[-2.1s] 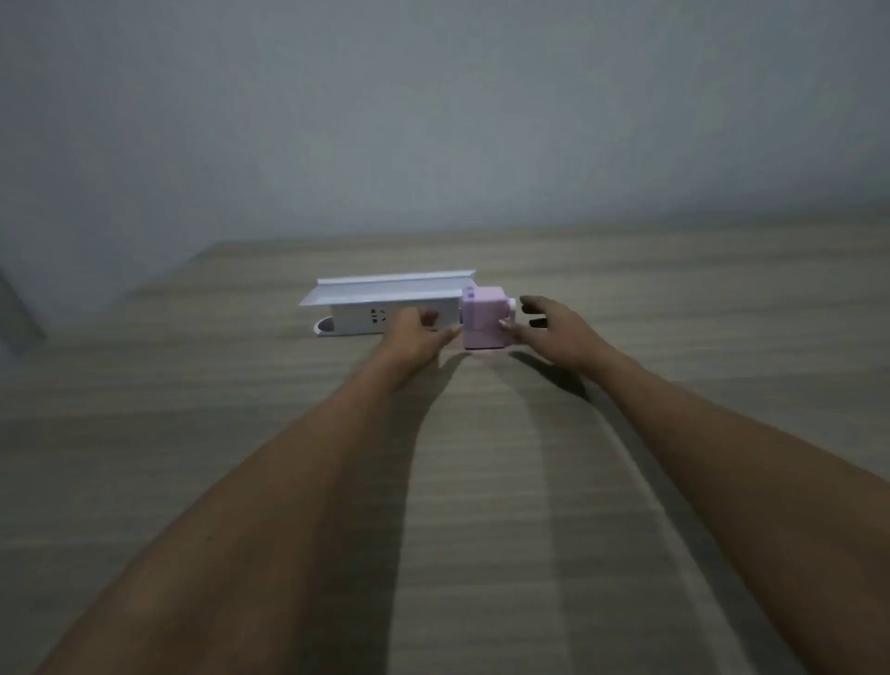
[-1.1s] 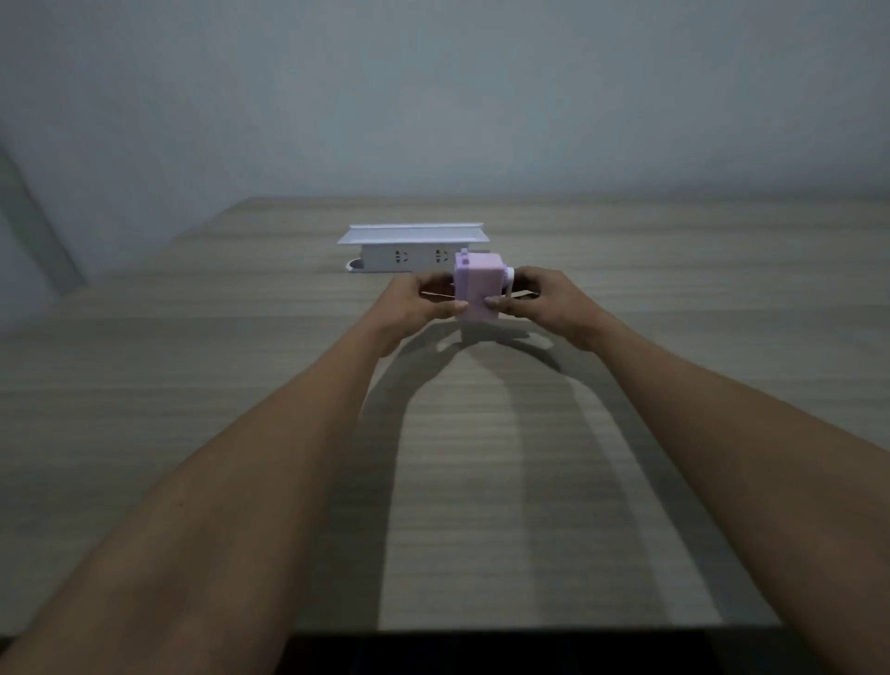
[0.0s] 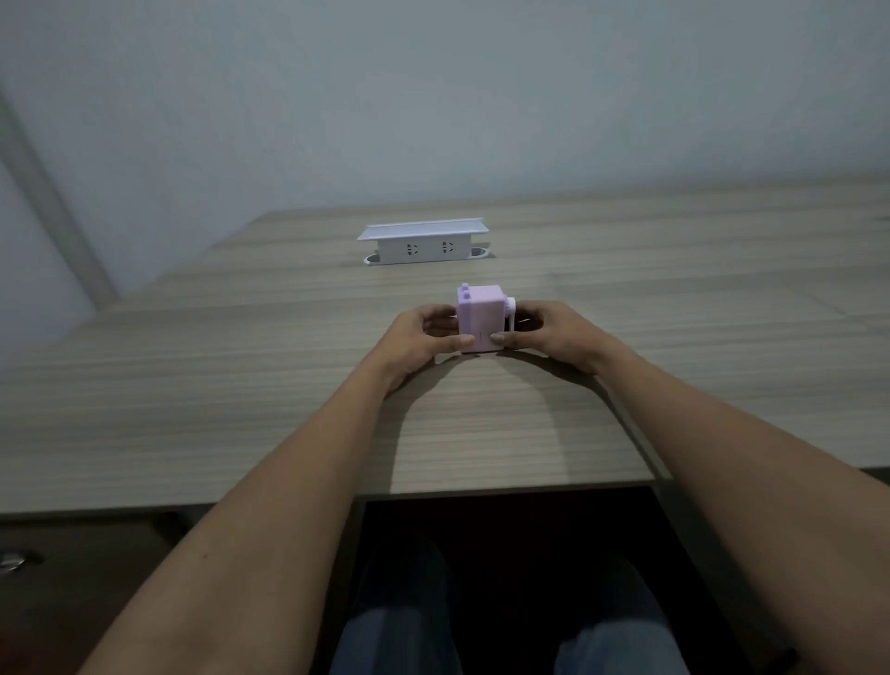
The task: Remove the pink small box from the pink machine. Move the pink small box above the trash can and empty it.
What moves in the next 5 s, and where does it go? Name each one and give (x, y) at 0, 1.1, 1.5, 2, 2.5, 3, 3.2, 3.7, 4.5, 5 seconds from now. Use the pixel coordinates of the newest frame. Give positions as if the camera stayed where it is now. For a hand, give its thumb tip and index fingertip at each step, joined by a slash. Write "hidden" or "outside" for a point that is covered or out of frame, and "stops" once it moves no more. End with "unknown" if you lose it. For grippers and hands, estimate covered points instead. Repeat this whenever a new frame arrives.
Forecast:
small pink shavings box: (471, 342) (450, 217) (552, 169) (843, 195) outside outside outside outside outside outside
left hand: (469, 347)/(458, 316) (436, 229)/(423, 199) (535, 184)/(516, 151) (813, 212)/(795, 199) outside outside outside outside outside outside
right hand: (497, 340)/(493, 320) (493, 228)/(501, 197) (580, 187)/(574, 158) (883, 220)/(864, 179) outside outside outside outside outside outside

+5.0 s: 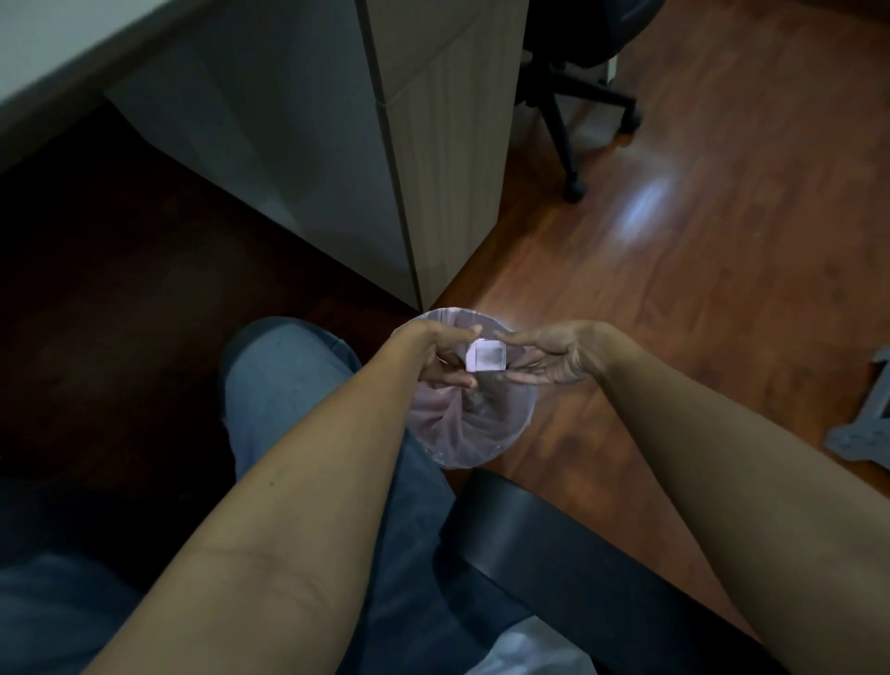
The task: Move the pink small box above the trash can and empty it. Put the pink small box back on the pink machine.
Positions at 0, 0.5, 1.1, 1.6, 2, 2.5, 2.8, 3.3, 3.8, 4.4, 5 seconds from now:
small pink shavings box: (487, 356) (478, 326) (454, 153) outside hidden hidden hidden outside outside outside outside
left hand: (486, 328)/(466, 366) (470, 338)/(459, 325) (450, 193)/(429, 142) outside unknown
right hand: (490, 341)/(497, 362) (496, 344)/(491, 328) (475, 203)/(476, 150) outside unknown

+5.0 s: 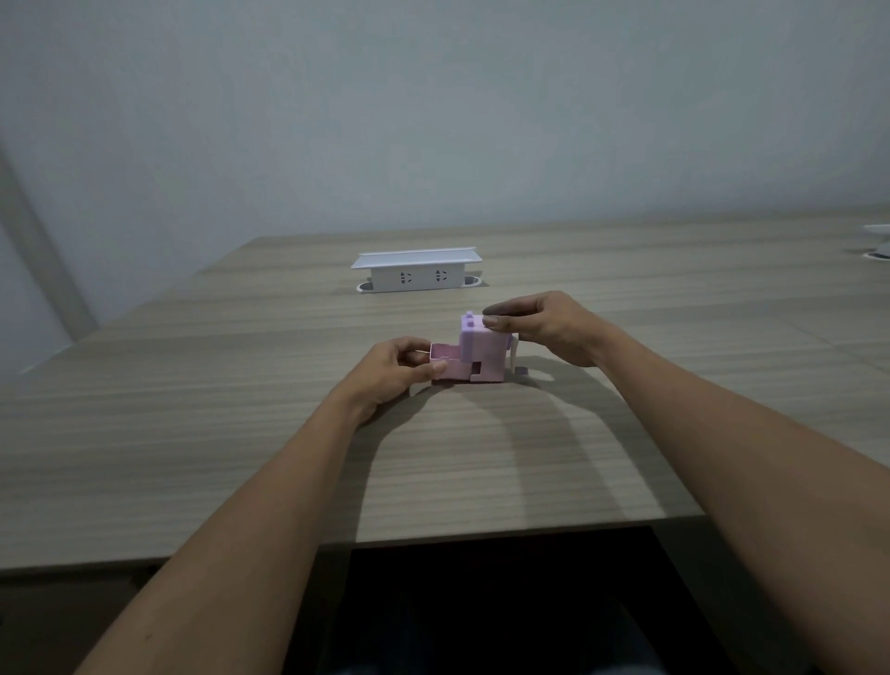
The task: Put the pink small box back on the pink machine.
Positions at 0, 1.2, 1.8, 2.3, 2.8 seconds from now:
pink hand-crank pencil sharpener: (485, 348) (486, 350) (483, 326) (474, 283) (472, 280)
small pink shavings box: (449, 362) (475, 373) (473, 348) (466, 300) (464, 296)
left hand: (444, 369)/(438, 350) (477, 372)/(473, 343) (472, 333)/(470, 311) (468, 285)/(464, 272) (466, 285)/(455, 273)
right hand: (492, 325)/(487, 314) (489, 325)/(486, 314) (498, 344)/(491, 324) (487, 294)/(483, 275) (481, 295)/(482, 275)

